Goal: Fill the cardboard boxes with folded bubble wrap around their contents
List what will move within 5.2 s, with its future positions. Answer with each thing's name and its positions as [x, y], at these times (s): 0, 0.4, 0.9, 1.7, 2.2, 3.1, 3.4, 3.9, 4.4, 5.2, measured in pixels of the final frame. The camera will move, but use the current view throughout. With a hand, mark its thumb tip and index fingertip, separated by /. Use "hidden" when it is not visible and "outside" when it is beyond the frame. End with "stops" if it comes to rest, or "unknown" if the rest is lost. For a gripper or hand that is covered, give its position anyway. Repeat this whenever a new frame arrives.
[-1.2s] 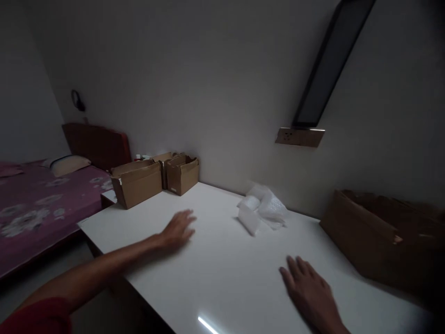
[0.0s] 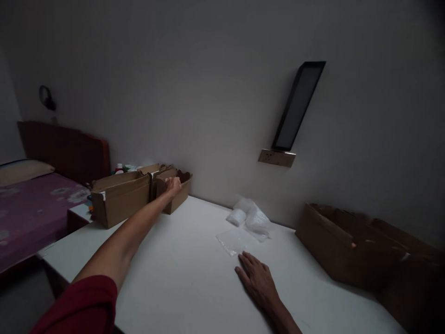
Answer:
cardboard box with red packets: [175, 190] [176, 231] [179, 252] [188, 244] [197, 231] [201, 234] stops
narrow bubble wrap strip: [235, 243] [235, 243] [235, 243] [235, 243] [240, 240] outside outside outside [246, 318] [246, 295]
left hand: [186, 182]/[182, 178] [149, 228]/[153, 230] [148, 273]/[146, 251] [166, 269]/[159, 253] [174, 256]/[169, 246] outside outside outside outside outside
right hand: [239, 266]/[238, 255] [244, 264]/[244, 259] [207, 298]/[210, 261] [224, 299]/[222, 264] [232, 248]/[229, 249] outside [257, 290]/[252, 295] [258, 303]/[255, 309] [258, 254]/[254, 249] [259, 331]/[258, 301]

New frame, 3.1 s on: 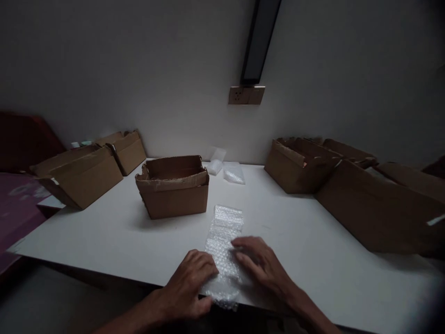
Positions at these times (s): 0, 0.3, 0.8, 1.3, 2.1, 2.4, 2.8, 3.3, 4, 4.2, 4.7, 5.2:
narrow bubble wrap strip: [225, 252] [224, 251] [223, 249] [223, 235] [224, 222] [225, 220] [232, 234] [236, 233] [235, 245] [235, 246] [231, 258] [222, 261]
left hand: [207, 296]/[220, 280] [205, 283]/[214, 283] [205, 283]/[214, 282] [205, 267]/[212, 266] [211, 256]/[222, 246] [208, 254]/[222, 245] [210, 248]/[217, 238] [216, 243]/[227, 235] [214, 259]/[223, 249] [217, 253]/[220, 243] [217, 260]/[223, 245] [213, 255]/[207, 231]
right hand: [236, 255]/[230, 245] [232, 216]/[229, 220] [233, 224]/[231, 228] [232, 191]/[229, 188] [233, 240]/[232, 223] [235, 259]/[228, 248] [243, 261]/[237, 250] [241, 258]/[239, 239] [242, 269]/[234, 256] [243, 274]/[237, 256] [245, 277]/[240, 258] [234, 265]/[230, 256]

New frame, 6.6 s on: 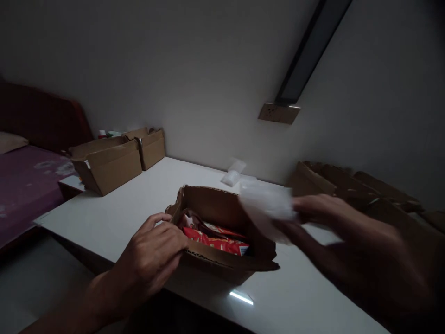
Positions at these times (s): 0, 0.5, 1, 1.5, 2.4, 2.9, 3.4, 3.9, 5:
cardboard box with red packets: [219, 237] [205, 228] [216, 234] [267, 248] [389, 276] [389, 263] [388, 251] stops
cardboard box with white and purple packs: [109, 164] [109, 164] [109, 164] [109, 164] [109, 164] [109, 164] [109, 164] [111, 163] [199, 209]
narrow bubble wrap strip: [266, 209] [209, 218] [218, 221] [218, 221] hidden hidden hidden hidden hidden
left hand: [180, 245]/[195, 247] [178, 248]/[190, 246] [170, 248]/[169, 226] [217, 248]/[218, 228] [238, 263]/[241, 251] [233, 270]/[242, 264] [186, 215]/[191, 210] [114, 154]/[119, 150] [174, 219]/[168, 202]
right hand: [268, 214]/[268, 216] [208, 221]/[211, 222] [257, 268]/[256, 244] [293, 290]/[293, 277] [389, 301]/outside unknown

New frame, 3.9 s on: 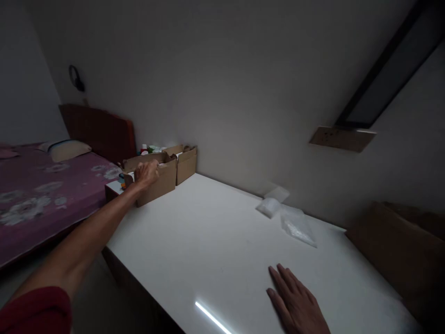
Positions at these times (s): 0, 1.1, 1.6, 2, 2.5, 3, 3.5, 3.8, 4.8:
cardboard box with white and purple packs: [151, 179] [240, 249] [248, 215] [248, 214] [256, 223] stops
wide bubble wrap sheet: [298, 227] [298, 227] [298, 227] [309, 227] [312, 309] outside [282, 327] [280, 333] outside
left hand: [155, 171]/[158, 168] [205, 252]/[199, 229] [220, 227]/[215, 212] [218, 226]/[212, 210] [219, 287]/[220, 261] outside [238, 325]/[232, 328] [249, 327]/[255, 319] outside
right hand: [271, 290]/[269, 268] [268, 302]/[266, 273] [301, 254]/[291, 246] [315, 248]/[313, 236] outside/[303, 323] outside outside outside outside

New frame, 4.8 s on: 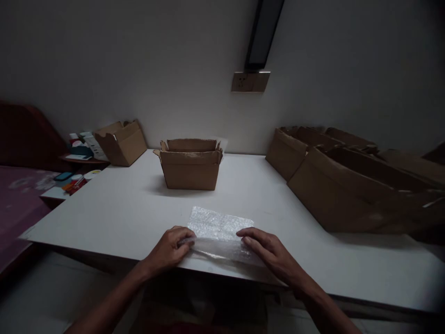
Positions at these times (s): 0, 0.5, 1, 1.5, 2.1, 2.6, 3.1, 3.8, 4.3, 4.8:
wide bubble wrap sheet: [220, 236] [223, 237] [227, 234] [218, 235] [219, 234] [210, 233] [207, 230] [204, 232] [202, 240] [202, 237]
left hand: [191, 243]/[195, 242] [192, 230]/[196, 214] [195, 225]/[197, 209] [196, 251]/[194, 225] [200, 252]/[206, 249] [193, 276]/[204, 256] [192, 266]/[202, 250] [197, 238]/[197, 243] [192, 255]/[201, 240] [193, 235]/[196, 221]
right hand: [248, 241]/[238, 236] [251, 242]/[255, 254] [255, 240]/[258, 234] [243, 211]/[241, 202] [241, 247]/[226, 234] [237, 257]/[220, 239] [224, 252]/[215, 251] [227, 258]/[217, 245] [219, 252]/[210, 245] [212, 233]/[212, 225]

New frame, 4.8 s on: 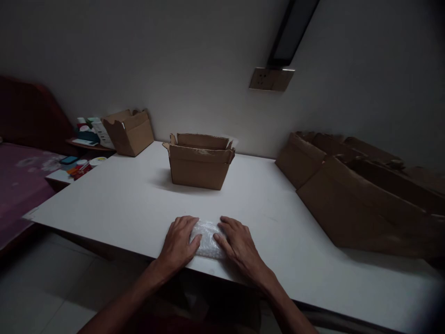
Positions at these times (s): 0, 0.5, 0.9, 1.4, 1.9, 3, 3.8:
cardboard box with white and purple packs: [200, 162] [200, 162] [203, 161] [200, 185] [193, 208] [205, 208] [205, 208]
wide bubble wrap sheet: [207, 238] [211, 248] [214, 237] [263, 242] [286, 204] [208, 176] [215, 185]
left hand: [197, 234]/[200, 220] [200, 240]/[205, 217] [192, 161]/[199, 152] [183, 190]/[191, 194] [174, 226]/[189, 226] [184, 173]/[189, 154] [197, 178]/[175, 188]
right hand: [216, 234]/[216, 226] [217, 245]/[217, 238] [222, 235]/[221, 234] [269, 239]/[269, 237] [295, 213]/[300, 206] [230, 183]/[247, 199] [249, 190]/[253, 195]

